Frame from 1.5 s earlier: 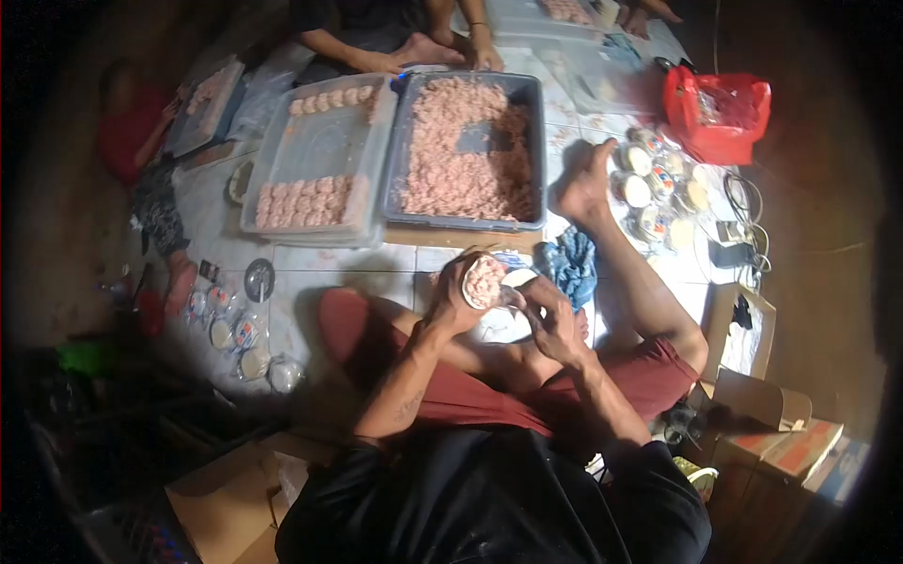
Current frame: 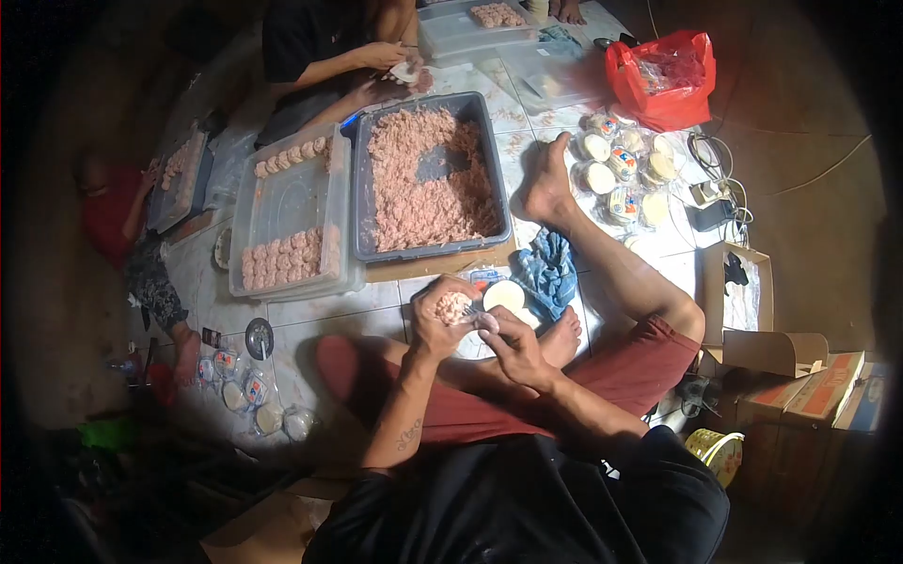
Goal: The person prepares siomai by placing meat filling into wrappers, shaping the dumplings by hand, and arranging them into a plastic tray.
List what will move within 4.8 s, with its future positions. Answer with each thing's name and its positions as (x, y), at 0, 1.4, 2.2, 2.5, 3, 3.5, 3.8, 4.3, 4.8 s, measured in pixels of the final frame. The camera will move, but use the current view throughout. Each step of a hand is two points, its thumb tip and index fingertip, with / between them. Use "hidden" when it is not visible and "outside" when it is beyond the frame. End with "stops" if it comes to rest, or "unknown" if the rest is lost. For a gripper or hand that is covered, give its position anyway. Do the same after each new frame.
metal fork: (471, 320) (509, 303) (498, 310) (481, 313) (507, 266) hidden hidden hidden hidden
pink siomai dumpling: (453, 306) (447, 305) (446, 306) (455, 304) (395, 292) (378, 290) (389, 294) (397, 287) (400, 285)
pink siomai dumpling: hidden hidden hidden hidden hidden (410, 315) (371, 276) (313, 214) (330, 215)
left hand: (494, 316)/(473, 294) (481, 318)/(464, 297) (480, 312)/(462, 299) (489, 311)/(470, 293) (430, 300)/(411, 276) (396, 287)/(382, 293) (401, 301)/(384, 286) (410, 297)/(392, 282) (385, 267)/(396, 289)
right hand: (481, 334)/(471, 326) (528, 317)/(526, 310) (521, 319)/(523, 310) (511, 323)/(511, 318) (518, 264)/(516, 254) (424, 309)/(415, 278) (415, 310)/(408, 308) (305, 209)/(303, 208) (371, 255)/(380, 236)

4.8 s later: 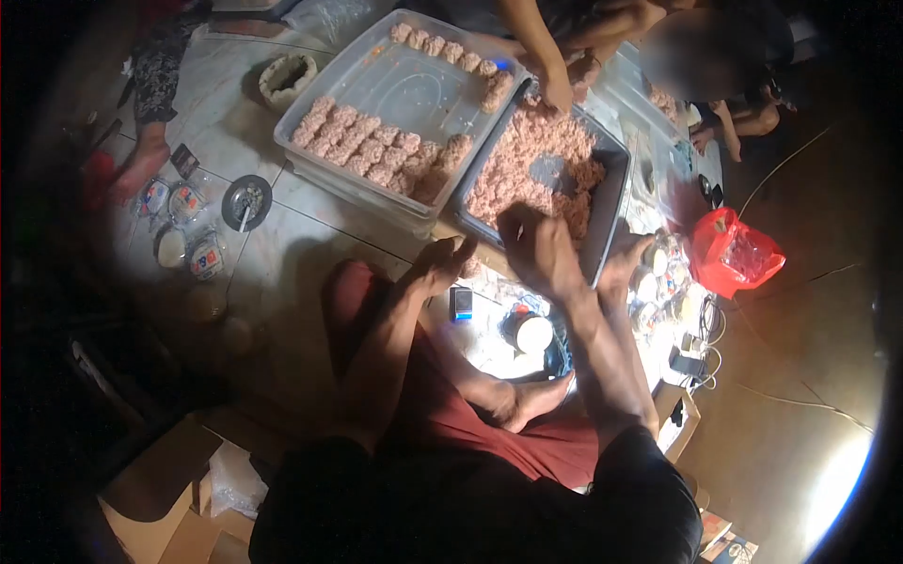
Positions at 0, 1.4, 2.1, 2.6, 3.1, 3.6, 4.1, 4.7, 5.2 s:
pink siomai dumpling: (467, 264) (465, 297) (466, 198) (466, 130) stops
blue cloth rag: (560, 352) (560, 352) (560, 352) (560, 352) (560, 352) (576, 330) (576, 335) (585, 340) (593, 347)
left hand: (472, 239)/(456, 263) (464, 259)/(451, 253) (470, 248)/(453, 245) (476, 258)/(459, 248) (475, 258)/(458, 260) (538, 330)/(531, 286) (585, 352)/(575, 302) (601, 377)/(616, 333) (619, 307)/(648, 270)
right hand: (497, 232)/(510, 218) (520, 323)/(522, 305) (498, 271)/(487, 246) (464, 120)/(465, 118) (527, 178)/(520, 172) (591, 352)/(605, 333) (604, 346)/(608, 333) (620, 348)/(611, 334) (627, 352)/(617, 339)

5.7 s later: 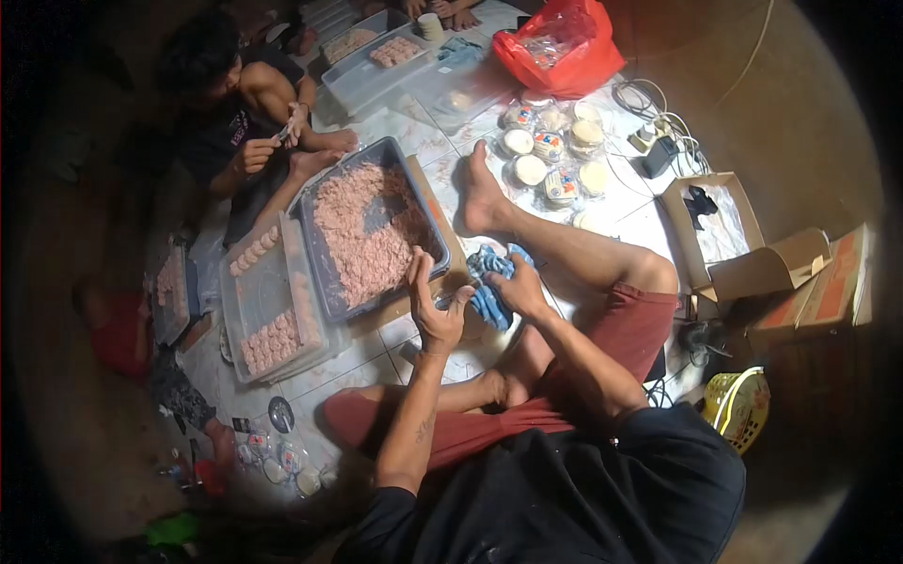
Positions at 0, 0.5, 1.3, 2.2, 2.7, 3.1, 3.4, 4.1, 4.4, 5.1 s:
metal fork: hidden hidden hidden hidden hidden (360, 258) (362, 262) (404, 222) (407, 226) (416, 237)
round siomai wrapper with filling: hidden hidden hidden (450, 333) (406, 330) (389, 320) (382, 326) (404, 317) (401, 315) (412, 307)
left hand: (476, 290)/(421, 254) (464, 317)/(486, 286) (487, 290)/(497, 258) (445, 323)/(444, 330) (404, 320)/(402, 314) (366, 312)/(381, 310) (353, 315)/(374, 314) (391, 300)/(399, 299) (387, 296)/(395, 297) (410, 287)/(412, 290)
right hand: (488, 275)/(504, 260) (479, 254)/(494, 243) (489, 279)/(498, 261) (483, 272)/(489, 252) (408, 241)/(426, 226) (375, 239)/(376, 238) (365, 244)/(364, 230) (401, 216)/(403, 208) (427, 228)/(429, 215) (409, 225)/(414, 221)

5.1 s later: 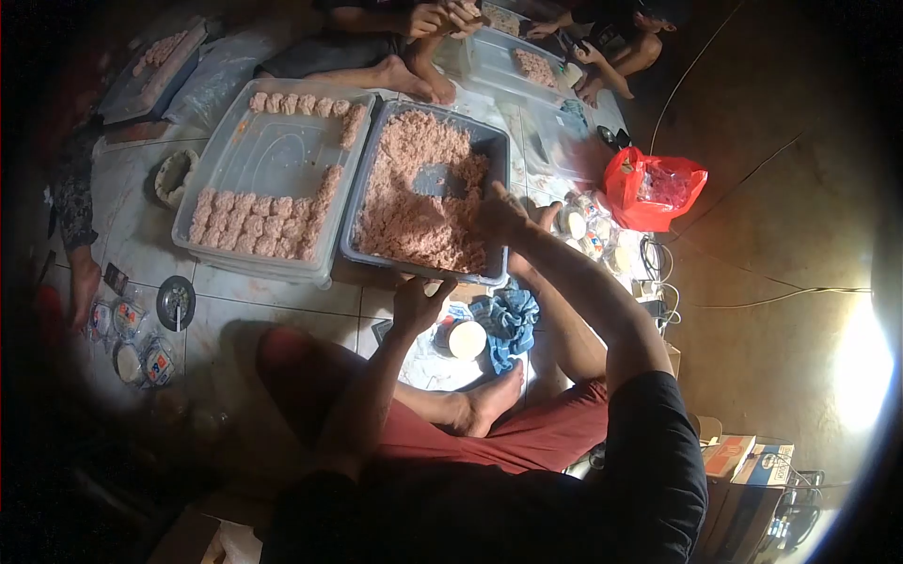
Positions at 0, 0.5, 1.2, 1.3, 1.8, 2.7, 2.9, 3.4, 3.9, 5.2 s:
metal fork: (479, 238) (479, 249) (517, 244) (521, 243) (501, 283) (486, 259) (486, 261) (509, 259) (475, 316) (487, 316)
round siomai wrapper with filling: (435, 298) (437, 304) (451, 324) (454, 322) (494, 266) (448, 328) (453, 331) (446, 319) (430, 317) (452, 326)
left hand: (457, 282)/(439, 280) (455, 283)/(435, 283) (459, 310)/(462, 305) (464, 307)/(467, 304) (418, 244)/(494, 235) (413, 287)/(457, 289) (416, 289)/(468, 285) (408, 277)/(473, 289) (385, 279)/(453, 280) (399, 285)/(470, 295)
right hand: (484, 224)/(490, 226) (488, 244)/(485, 239) (535, 243)/(537, 240) (541, 248)/(542, 245) (511, 294)/(511, 285) (511, 229)/(517, 218) (522, 210)/(505, 208) (533, 267)/(527, 259) (508, 341)/(495, 325) (503, 330)/(501, 325)

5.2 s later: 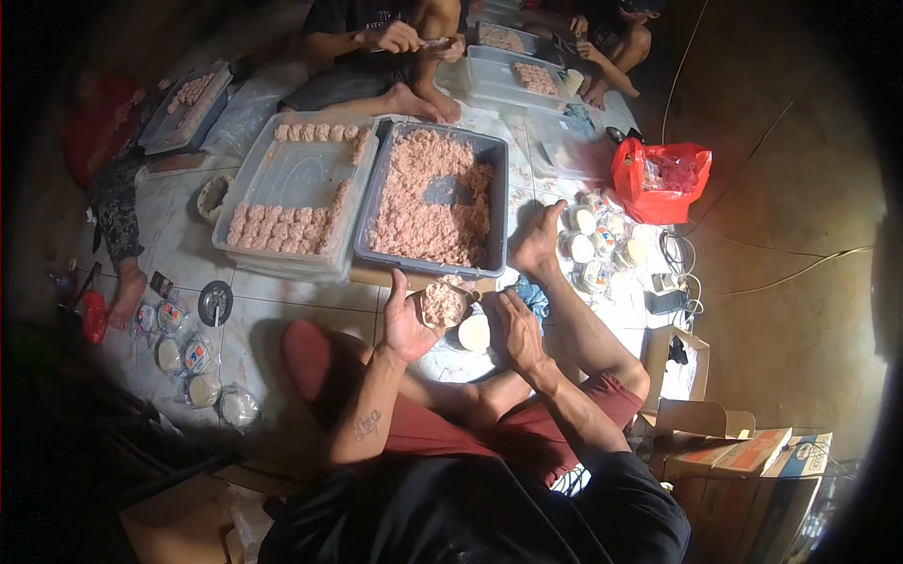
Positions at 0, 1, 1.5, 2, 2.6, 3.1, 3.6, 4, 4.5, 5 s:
metal fork: (476, 296) (476, 262) (470, 276) (467, 320) (456, 310) (459, 307) (492, 287) (475, 331) (490, 312) (461, 331)
round siomai wrapper with filling: (443, 305) (436, 300) (429, 294) (428, 301) (426, 311) (433, 318) (468, 328) (448, 298) (443, 306) (431, 299)
left hand: (393, 268)/(460, 277) (393, 251)/(461, 257) (382, 265)/(442, 267) (381, 267)/(441, 266) (383, 271)/(446, 277) (396, 280)/(451, 284) (446, 308)/(455, 289) (473, 309)/(459, 283) (473, 319)/(450, 298) (472, 314)/(449, 291)
right hand: (492, 309)/(489, 304) (489, 262)/(490, 262) (482, 302)/(478, 289) (486, 332)/(475, 318) (488, 328)/(480, 317) (486, 321)/(478, 315) (480, 321)/(466, 317) (484, 336)/(474, 342) (495, 324)/(489, 330) (470, 343)/(456, 340)

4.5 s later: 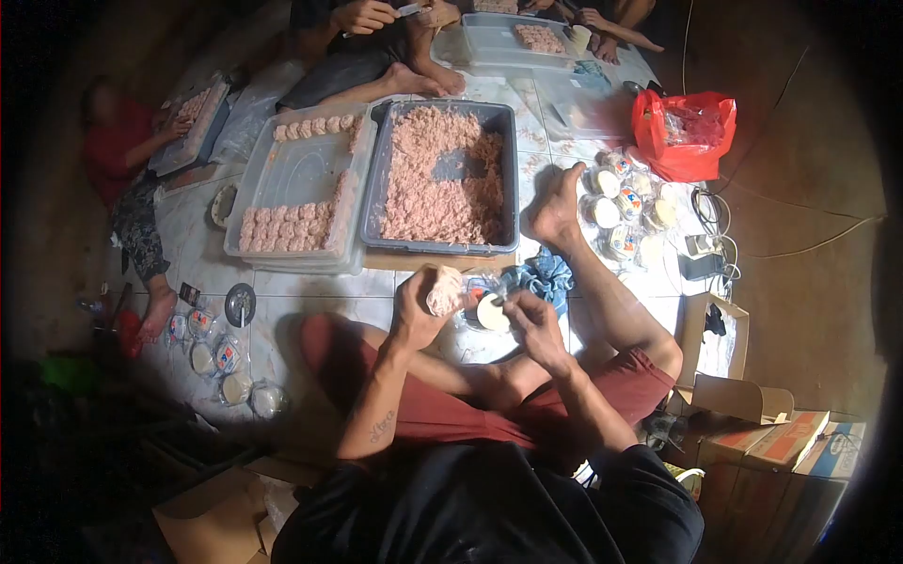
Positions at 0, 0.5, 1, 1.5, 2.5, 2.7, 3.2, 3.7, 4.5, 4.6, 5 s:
metal fork: (499, 292) (469, 314) (487, 310) (503, 297) (470, 321) (493, 306) (470, 306) (478, 287) (476, 297) (476, 296) (469, 301)
round siomai wrapper with filling: (444, 290) (430, 285) (438, 288) (434, 293) (454, 301) (445, 286) (448, 294) (419, 307) (444, 301) stops
left hand: (477, 303)/(451, 281) (474, 297)/(449, 275) (478, 310)/(456, 275) (465, 311)/(444, 289) (494, 324)/(470, 297) (478, 308)/(456, 280) (465, 307)/(453, 291) (452, 333)/(436, 311) (471, 314)/(455, 293) (472, 316)/(459, 296) (477, 304)/(462, 289)
right hand: (505, 304)/(500, 311) (479, 327)/(465, 324) (492, 329)/(482, 326) (511, 319)/(502, 316) (478, 333)/(470, 326) (509, 322)/(503, 314) (494, 320)/(488, 310) (485, 303)/(484, 305) (509, 315)/(509, 312) (503, 320)/(504, 312) (497, 321)/(498, 315)

